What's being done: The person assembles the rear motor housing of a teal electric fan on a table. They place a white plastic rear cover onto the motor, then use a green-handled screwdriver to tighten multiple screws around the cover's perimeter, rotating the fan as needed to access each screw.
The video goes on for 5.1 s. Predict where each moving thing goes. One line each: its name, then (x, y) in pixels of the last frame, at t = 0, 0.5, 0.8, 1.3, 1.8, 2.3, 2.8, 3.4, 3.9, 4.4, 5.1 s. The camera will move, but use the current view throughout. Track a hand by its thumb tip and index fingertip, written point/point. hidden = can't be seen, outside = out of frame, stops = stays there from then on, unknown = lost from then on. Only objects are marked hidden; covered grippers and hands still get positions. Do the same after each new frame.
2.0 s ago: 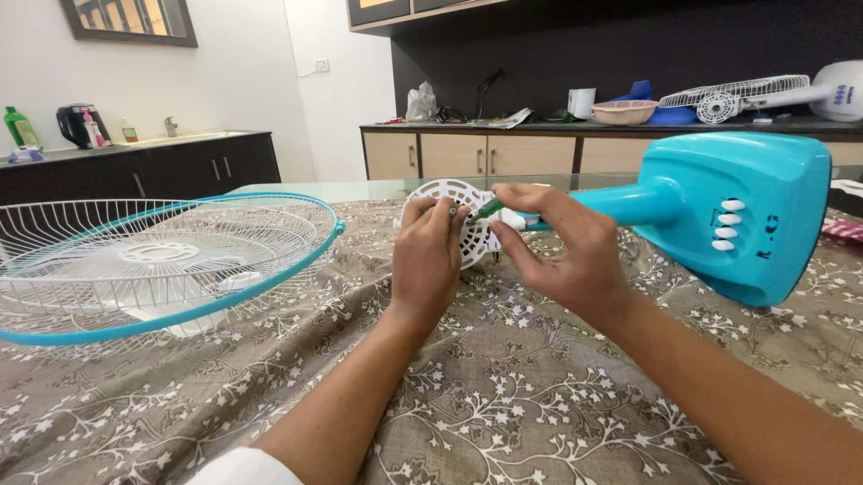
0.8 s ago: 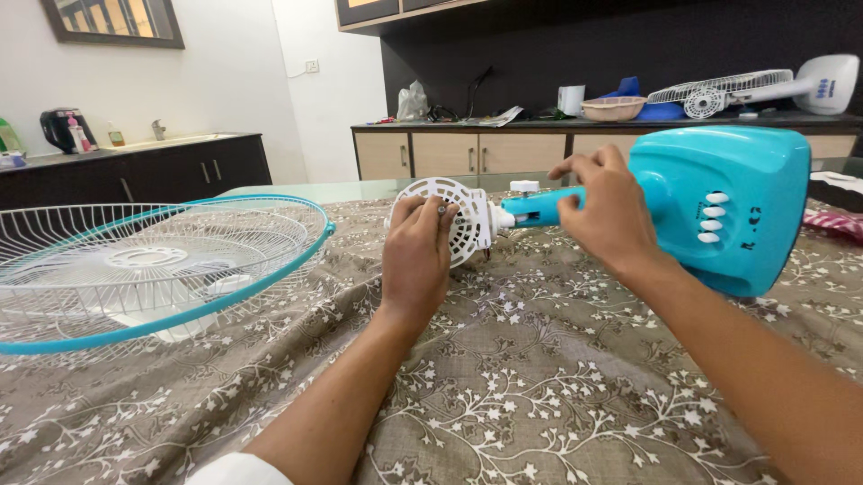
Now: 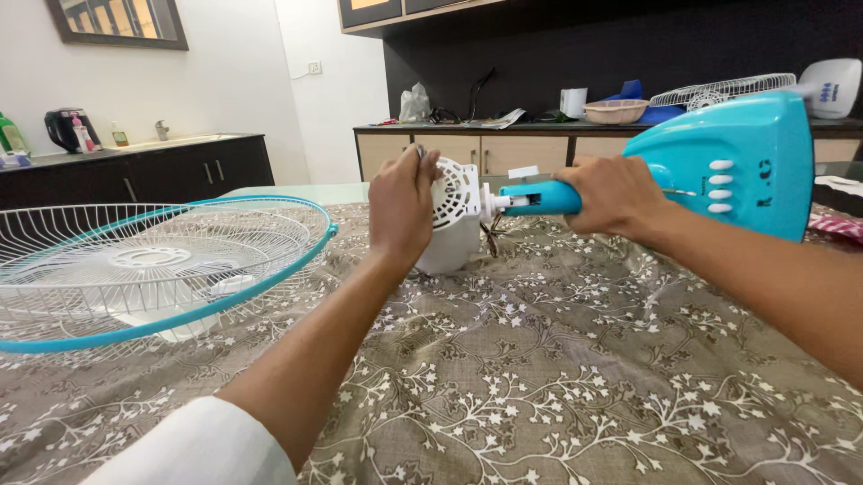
teal electric fan with white motor housing: (661, 182) (640, 196) (649, 209) (639, 214) (613, 218) (625, 217) (673, 216) (675, 220) (672, 220) (666, 221) (665, 218)
green-handled screwdriver: hidden hidden (622, 146) (552, 154) (523, 156) (520, 175) (517, 199) (548, 183) (533, 200) hidden hidden
left hand: (433, 148)/(432, 178) (440, 120)/(439, 168) (443, 131)/(437, 173) (448, 123)/(441, 167) (446, 121)/(439, 166) (458, 132)/(444, 169) (460, 155)/(447, 186) (458, 158)/(451, 195) (460, 153)/(446, 188) (479, 156)/(458, 195) (478, 147)/(458, 186)
right hand: (576, 219)/(564, 188) (606, 237)/(584, 194) (609, 194)/(591, 148) (512, 192)/(516, 169) (481, 180)/(471, 170) (488, 202)/(476, 192) (481, 215)/(485, 204) (500, 189)/(507, 187) (484, 203)/(492, 189) (490, 216)/(495, 195) (493, 222)/(502, 206)

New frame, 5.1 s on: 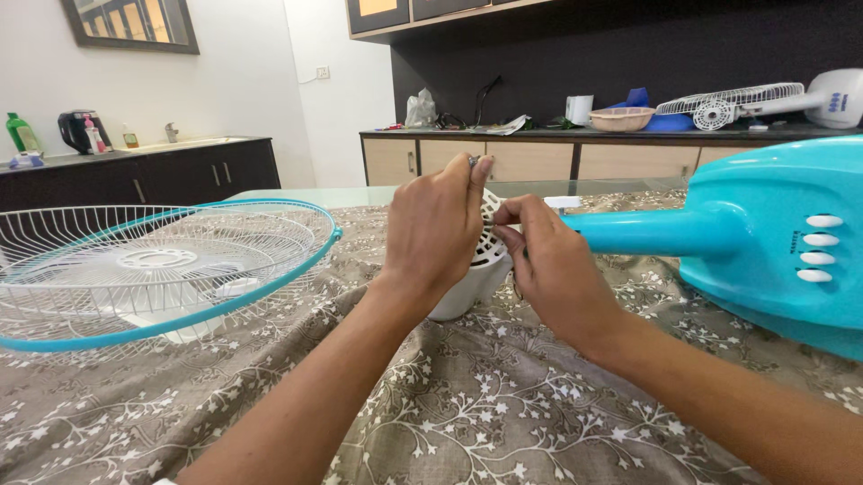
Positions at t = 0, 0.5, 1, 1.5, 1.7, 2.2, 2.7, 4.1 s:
teal electric fan with white motor housing: (672, 232) (681, 231) (680, 230) (680, 231) (682, 230) (680, 231) (686, 228) (695, 221)
green-handled screwdriver: hidden (534, 220) (524, 220) (525, 220) (524, 218) (524, 213) (531, 201) (525, 196)
right hand: (501, 232)/(509, 217) (497, 213)/(506, 199) (489, 216)/(497, 201) (487, 218)/(496, 200) (488, 221)/(498, 203) (490, 218)/(494, 202) (487, 217)/(492, 218) (492, 221)/(488, 211)

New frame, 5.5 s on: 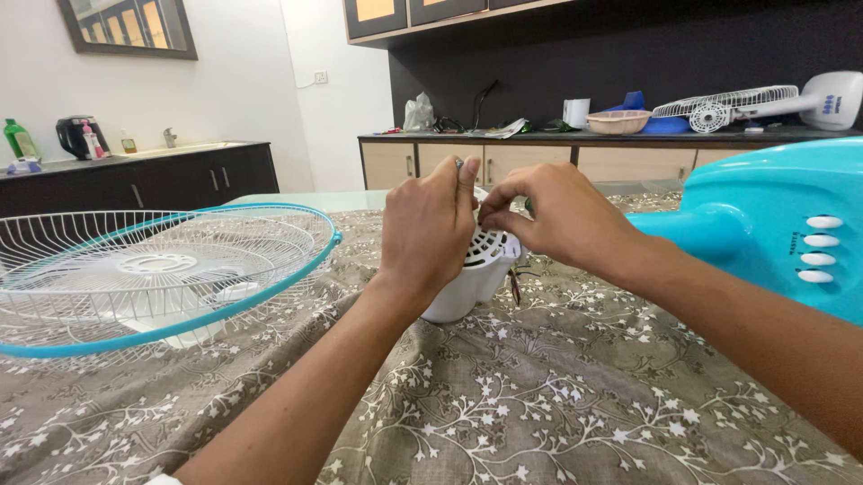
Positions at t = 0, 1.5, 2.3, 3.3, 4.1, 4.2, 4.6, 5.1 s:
teal electric fan with white motor housing: (678, 232) (688, 223) (679, 223) (675, 226) (691, 215) stops
green-handled screwdriver: (529, 206) (577, 232) (503, 159) (492, 157) (480, 159) (477, 161) (493, 157) (494, 155)
right hand: (483, 223)/(480, 212) (544, 196)/(527, 173) (523, 81)/(506, 97) (500, 101)/(467, 98) (473, 126)/(457, 99) (465, 132)/(457, 108) (483, 123)/(488, 102) (486, 131)/(484, 106)

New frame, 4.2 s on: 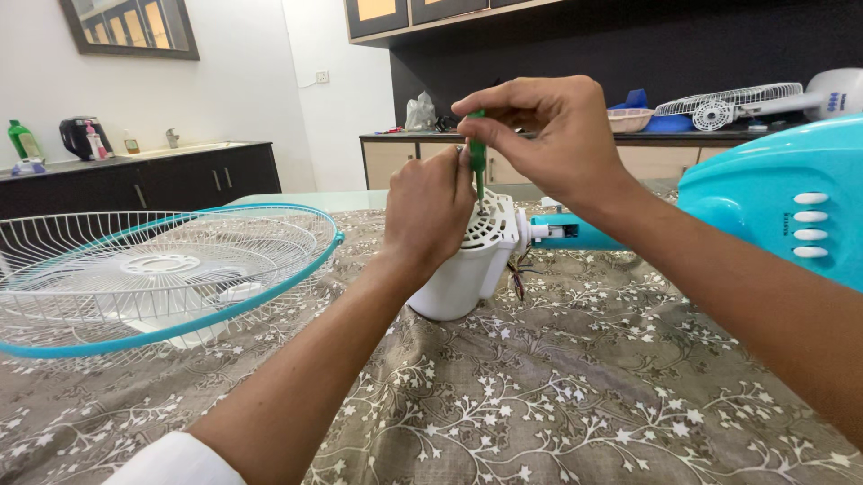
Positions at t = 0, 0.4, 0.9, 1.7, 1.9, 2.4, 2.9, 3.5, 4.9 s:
teal electric fan with white motor housing: (694, 212) (697, 212) (697, 213) (699, 208) (699, 207) (698, 208) (701, 204) (651, 231) (689, 215)
green-handled screwdriver: (477, 158) (493, 153) (495, 151) (494, 150) (489, 152) (505, 155) (500, 157) (491, 155) (510, 154)
right hand: (465, 128)/(457, 104) (483, 119)/(488, 98) (487, 127)/(485, 102) (484, 129)/(492, 95) (498, 131)/(482, 102) (504, 128)/(528, 109) (503, 137)/(501, 111) (485, 137)/(494, 116) (513, 134)/(509, 101)

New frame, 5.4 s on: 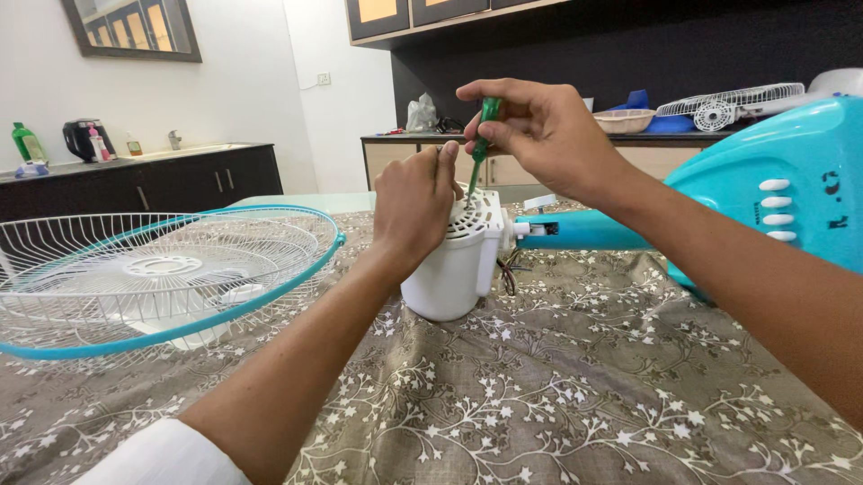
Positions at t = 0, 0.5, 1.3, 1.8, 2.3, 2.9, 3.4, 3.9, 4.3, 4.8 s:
teal electric fan with white motor housing: (634, 230) (674, 216) (674, 223) (678, 217) (662, 212) (655, 210) (653, 213) (647, 214) stops
green-handled screwdriver: (480, 148) (489, 148) (564, 213) (593, 231) (584, 229) (597, 240) (543, 262) (533, 290) (537, 283) (537, 283)
left hand: (455, 142)/(451, 186) (455, 145)/(449, 189) (459, 153)/(445, 195) (478, 174)/(460, 204) (475, 222)/(462, 219) (479, 298)/(480, 251) (470, 314)/(462, 239) (469, 313)/(449, 237) (472, 315)/(448, 239) (472, 304)/(457, 240)
right hand: (481, 132)/(458, 95) (485, 115)/(490, 112) (549, 249)/(542, 202) (580, 257)/(577, 209) (568, 246)/(568, 199) (586, 234)/(568, 198) (532, 255)/(517, 254) (515, 293)/(508, 292) (526, 279)/(519, 282) (523, 278)/(516, 285)

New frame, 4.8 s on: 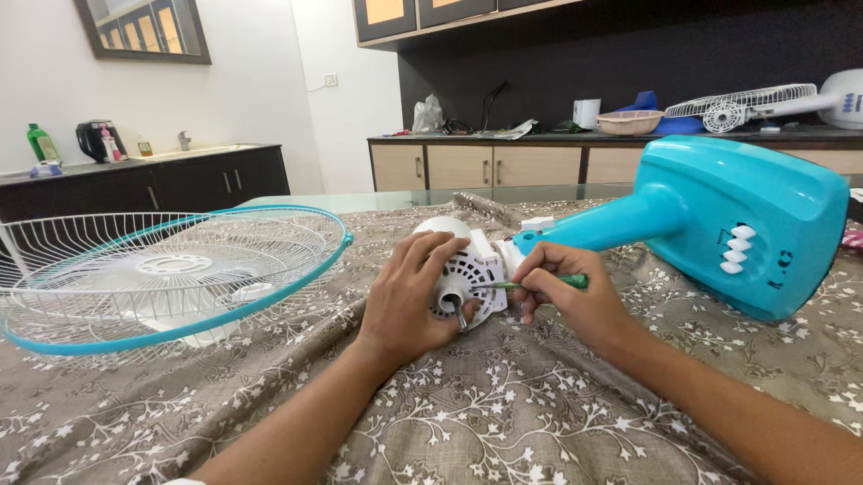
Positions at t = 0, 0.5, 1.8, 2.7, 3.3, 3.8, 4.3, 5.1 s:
green-handled screwdriver: (539, 283) (536, 284) (547, 282) (590, 265) (562, 277) (581, 263) (645, 246) (660, 264)
left hand: (475, 303)/(460, 240) (469, 301)/(474, 269) (461, 304)/(474, 279) (495, 308)/(484, 282) (503, 310)/(499, 285) (514, 314)/(496, 286) (478, 321)/(462, 235) (462, 302)/(427, 226)
right hand: (526, 277)/(519, 285) (527, 275)/(521, 283) (540, 271)/(533, 281) (565, 253)/(555, 270) (517, 293)/(504, 298) (538, 294)/(535, 292) (634, 253)/(630, 245) (641, 277)/(641, 271)

